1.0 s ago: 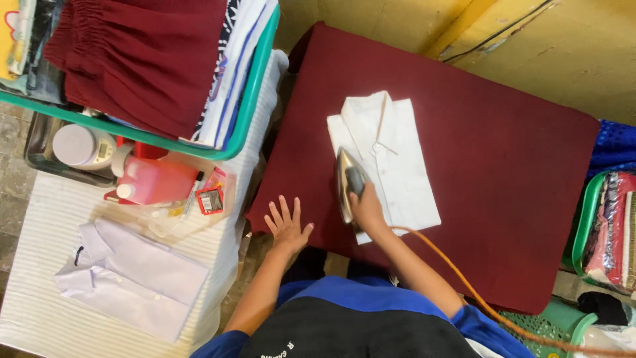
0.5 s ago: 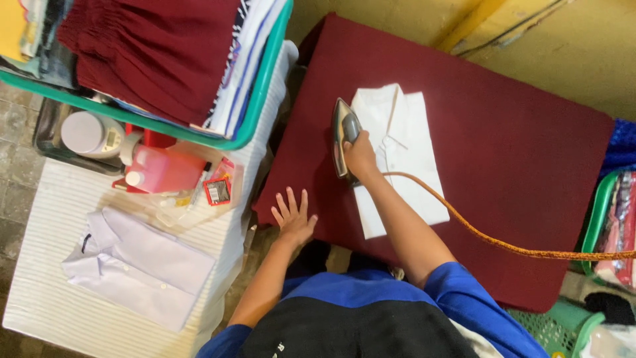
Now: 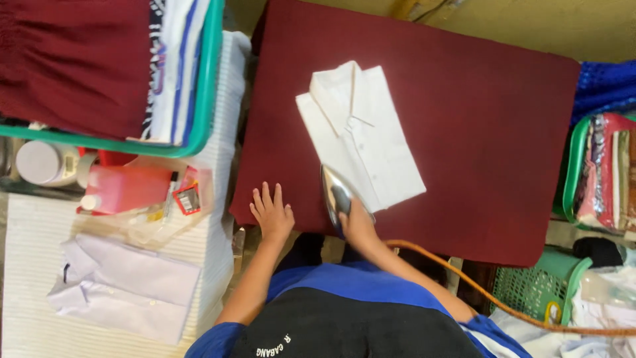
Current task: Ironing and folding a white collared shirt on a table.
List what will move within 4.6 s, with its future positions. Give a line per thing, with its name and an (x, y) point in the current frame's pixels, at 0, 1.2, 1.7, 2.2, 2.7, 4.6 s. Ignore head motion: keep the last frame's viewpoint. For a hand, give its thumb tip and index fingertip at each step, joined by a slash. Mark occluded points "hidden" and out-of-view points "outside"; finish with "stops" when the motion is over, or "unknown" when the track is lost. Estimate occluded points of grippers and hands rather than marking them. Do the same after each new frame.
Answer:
electric iron with orange cord: (340, 197) (395, 141) (380, 87) (393, 114) (415, 173) (477, 230)
folded white collared shirt: (361, 142) (361, 142) (361, 142) (361, 142) (361, 142) (331, 290)
left hand: (288, 207)/(277, 185) (327, 197)/(333, 217) (327, 198)/(331, 219) (327, 198)/(331, 219) (333, 206)/(337, 216) unknown
right hand: (341, 214)/(351, 200) (400, 142)/(410, 134) (388, 85)/(398, 79) (397, 108)/(404, 103) (422, 175)/(430, 169) (353, 337)/(340, 334)

